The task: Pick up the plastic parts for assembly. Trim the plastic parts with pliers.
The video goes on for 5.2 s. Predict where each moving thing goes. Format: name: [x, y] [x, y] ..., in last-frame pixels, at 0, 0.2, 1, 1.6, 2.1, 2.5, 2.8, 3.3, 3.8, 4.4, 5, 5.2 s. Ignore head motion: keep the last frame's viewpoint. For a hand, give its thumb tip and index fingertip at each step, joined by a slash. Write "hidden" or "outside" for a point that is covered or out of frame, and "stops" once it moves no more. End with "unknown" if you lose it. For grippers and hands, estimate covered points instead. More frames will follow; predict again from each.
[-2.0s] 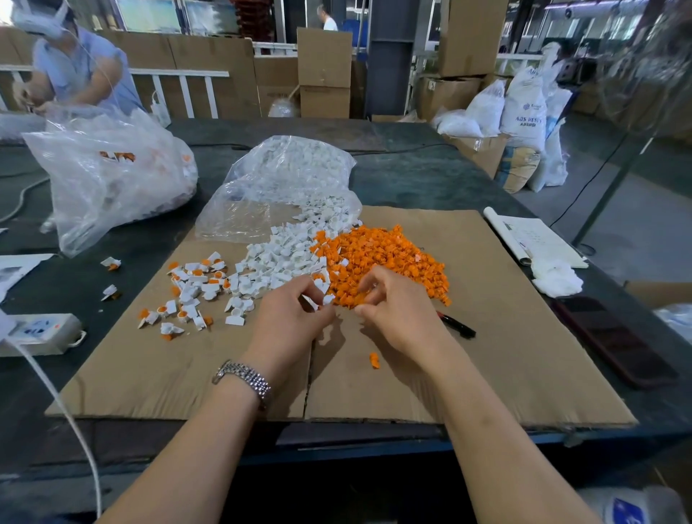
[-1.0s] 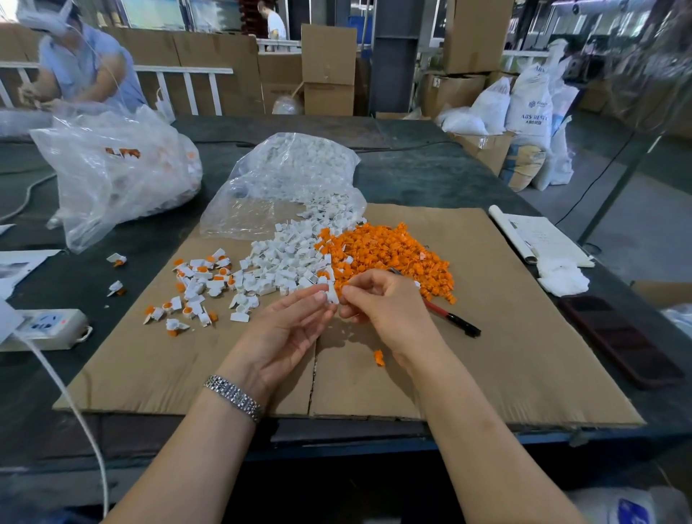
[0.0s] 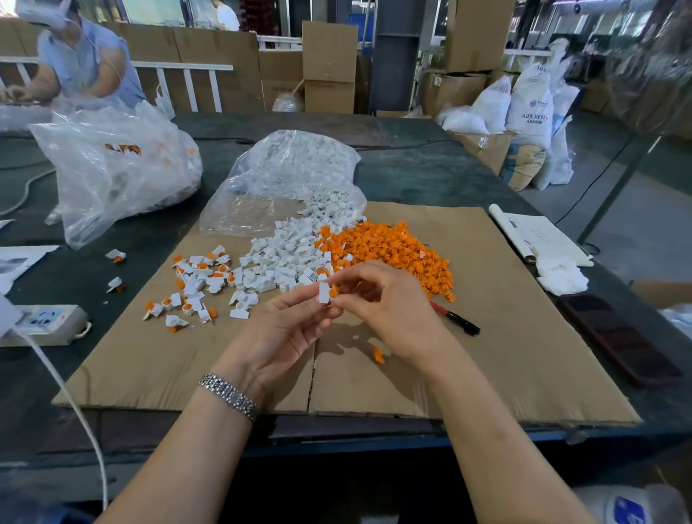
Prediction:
red and black handled pliers: [436, 308] [436, 308] [436, 308] [436, 308] [436, 308] [436, 308] [418, 305] [409, 290] [336, 308] [331, 317] [413, 306] [412, 306]
small white plastic part: [323, 293] [324, 292] [319, 290] [318, 294] [318, 293] [318, 294] [314, 291] [308, 283] [293, 259] [292, 266] hidden hidden
small orange plastic part: [333, 292] [333, 289] [327, 292] [326, 296] [326, 295] [325, 298] [322, 294] [314, 282] [300, 259] [299, 266] hidden hidden
left hand: [323, 303]/[335, 286] [323, 301]/[334, 285] [322, 299]/[322, 298] [324, 302]/[322, 299] [324, 301]/[320, 297] [323, 303]/[319, 300] [319, 297]/[315, 291] [315, 285]/[310, 282] [299, 260]/[291, 259] [292, 270]/[292, 269] [207, 285]/[205, 273] [298, 289]/[298, 283]
right hand: [336, 299]/[330, 280] [335, 296]/[331, 280] [331, 297]/[327, 284] [330, 302]/[326, 290] [329, 300]/[325, 287] [327, 305]/[323, 289] [388, 295]/[412, 280] [394, 285]/[406, 298] [324, 300]/[324, 321] [303, 293]/[321, 319] [386, 299]/[415, 287] [374, 302]/[413, 284]

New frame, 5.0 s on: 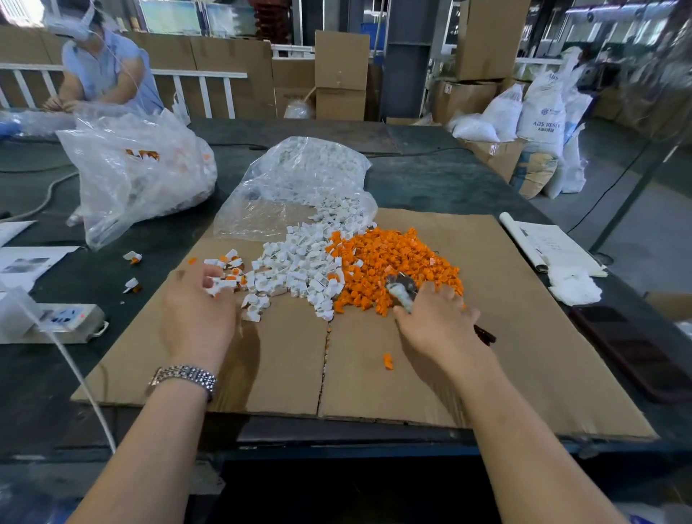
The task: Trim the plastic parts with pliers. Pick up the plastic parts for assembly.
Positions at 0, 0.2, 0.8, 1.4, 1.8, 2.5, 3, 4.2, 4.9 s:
red and black handled pliers: [426, 312] [425, 312] [450, 318] [450, 318] [450, 318] [450, 318] [450, 318] [450, 318] [429, 309]
small orange plastic part: [388, 362] [388, 362] [369, 329] [346, 291] [344, 292] [340, 289] stops
left hand: [222, 288]/[221, 275] [310, 293]/[311, 287] [314, 300]/[311, 292] [327, 294]/[331, 293] [333, 301]/[337, 292] [330, 302]/[340, 281] [327, 298]/[336, 276] [328, 298]/[332, 290] [333, 292]/[330, 286]
right hand: [397, 305]/[426, 293] [385, 308]/[424, 290] [394, 321]/[395, 326] [352, 292]/[346, 281] [352, 292]/[344, 287] [344, 299]/[335, 278] [336, 299]/[339, 274] [340, 300]/[339, 279] [387, 294]/[413, 276]

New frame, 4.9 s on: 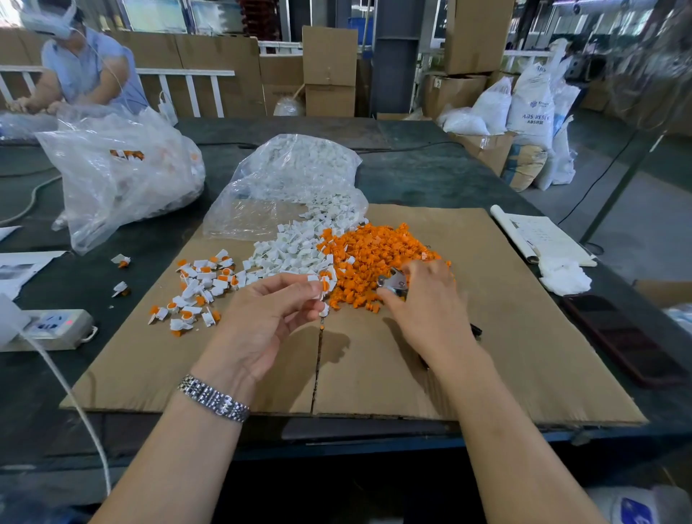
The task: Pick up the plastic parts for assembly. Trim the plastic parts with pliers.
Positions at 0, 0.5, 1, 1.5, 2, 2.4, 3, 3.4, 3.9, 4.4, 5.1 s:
red and black handled pliers: [419, 304] [414, 293] [341, 310] [334, 316] [353, 311] [402, 313] [426, 311] stops
small white plastic part: [316, 283] [295, 275] [286, 266] [287, 271] [279, 269] hidden hidden hidden hidden hidden hidden
small orange plastic part: [323, 285] [303, 277] [294, 267] [294, 271] [286, 270] hidden hidden hidden hidden hidden hidden
left hand: [322, 289]/[320, 283] [300, 281]/[299, 277] [293, 265]/[287, 264] [293, 275]/[291, 274] [275, 270]/[276, 270] [194, 277]/[189, 262] [323, 304]/[318, 302] [304, 301]/[308, 291] [315, 307]/[313, 290] [317, 292]/[323, 279] [310, 302]/[321, 283]
right hand: [379, 289]/[404, 271] [402, 280]/[414, 287] [334, 313]/[330, 328] [302, 301]/[315, 312] [316, 297]/[336, 318] [371, 310]/[403, 290] [334, 299]/[337, 295] [334, 286]/[330, 278] [324, 286]/[318, 285] [327, 289]/[322, 277] [322, 298]/[323, 281]

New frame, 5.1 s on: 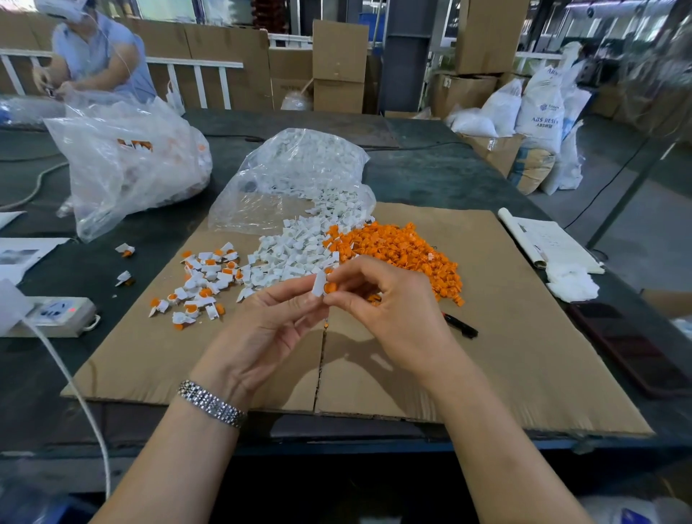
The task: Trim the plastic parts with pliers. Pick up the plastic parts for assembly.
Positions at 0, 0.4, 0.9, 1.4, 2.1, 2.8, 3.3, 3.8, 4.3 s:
red and black handled pliers: [447, 320] [447, 320] [447, 320] [447, 320] [447, 320] [416, 297] [340, 313] [340, 316] [375, 304]
small white plastic part: [319, 284] [316, 282] [314, 281] [320, 281] [320, 287] [303, 278] [286, 259] [288, 265] [292, 268]
small orange plastic part: [330, 287] [327, 284] [325, 282] [329, 287] [329, 293] [311, 280] [295, 259] [297, 266] hidden
left hand: [315, 300]/[328, 281] [314, 298]/[326, 276] [315, 298]/[328, 275] [321, 294]/[323, 288] [326, 298]/[323, 292] [310, 283]/[306, 277] [291, 263]/[284, 259] [292, 271]/[287, 268] [294, 268]/[297, 267]
right hand: [328, 297]/[330, 279] [322, 299]/[328, 277] [322, 295]/[327, 267] [327, 301]/[328, 272] [329, 306]/[329, 283] [401, 291]/[416, 294] [321, 307]/[316, 322] [307, 300]/[319, 324] [335, 288]/[346, 305]

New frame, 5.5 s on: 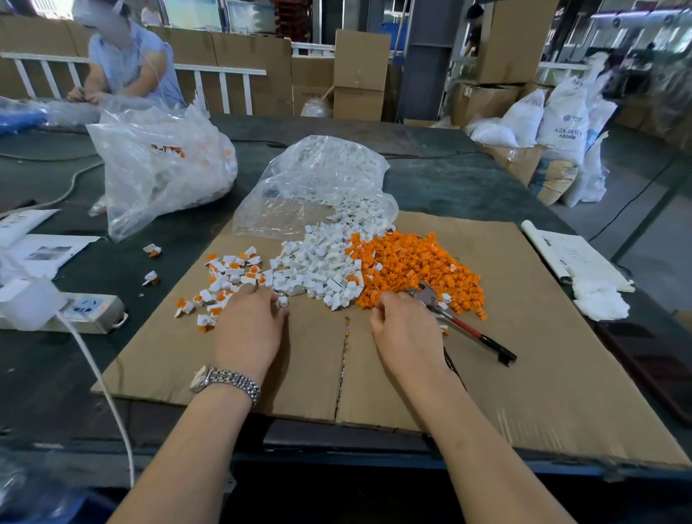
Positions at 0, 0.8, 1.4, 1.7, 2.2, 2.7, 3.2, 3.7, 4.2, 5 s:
small white plastic part: hidden [333, 296] [333, 297] [337, 283] [341, 290] [338, 294] [344, 284] [340, 292] stops
left hand: [285, 303]/[274, 301] [326, 296]/[336, 291] [331, 287]/[331, 279] [340, 297]/[341, 284] [344, 305]/[342, 284] [346, 300]/[342, 282] [352, 287]/[347, 280] [344, 299]/[344, 296] [349, 294]/[348, 289] [351, 299]/[354, 292]
right hand: [379, 303]/[382, 310] [354, 283]/[354, 283] [345, 286]/[346, 285] [350, 283]/[350, 282] [347, 290]/[353, 296] [349, 290]/[350, 292] [354, 286]/[356, 289] [345, 302]/[346, 285] [358, 287]/[357, 291] [360, 301]/[353, 280]

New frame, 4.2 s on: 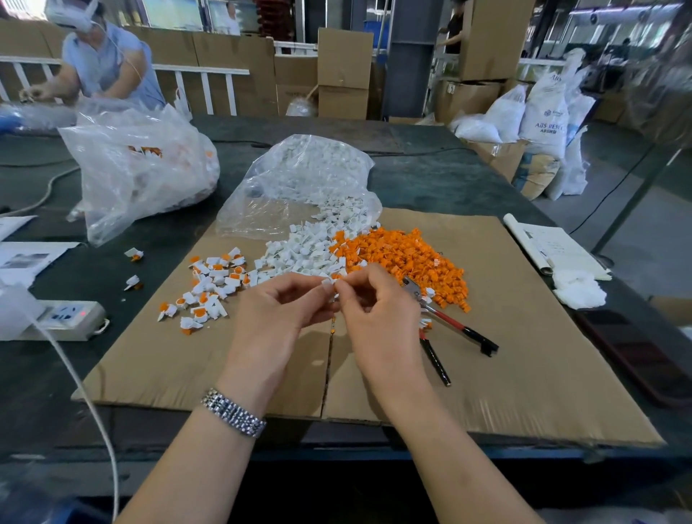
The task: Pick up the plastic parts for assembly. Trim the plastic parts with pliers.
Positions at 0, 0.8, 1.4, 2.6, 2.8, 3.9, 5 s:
red and black handled pliers: [431, 318] [431, 318] [431, 320] [347, 328] [347, 332] [424, 316] [430, 308]
small white plastic part: [329, 283] [325, 287] [318, 284] [295, 278] [295, 281] hidden hidden
small orange plastic part: [335, 288] [335, 289] [326, 288] [304, 278] [303, 280] hidden hidden
left hand: [332, 291]/[330, 285] [331, 295]/[335, 288] [325, 296]/[320, 287] [302, 284]/[298, 281] [301, 287]/[298, 285] [281, 293]/[281, 287] [323, 304]/[323, 288]
right hand: [340, 283]/[339, 287] [341, 297]/[334, 276] [410, 330]/[441, 318] [320, 313]/[327, 333] [316, 316]/[328, 341] [394, 309]/[429, 298] [331, 288]/[330, 289]

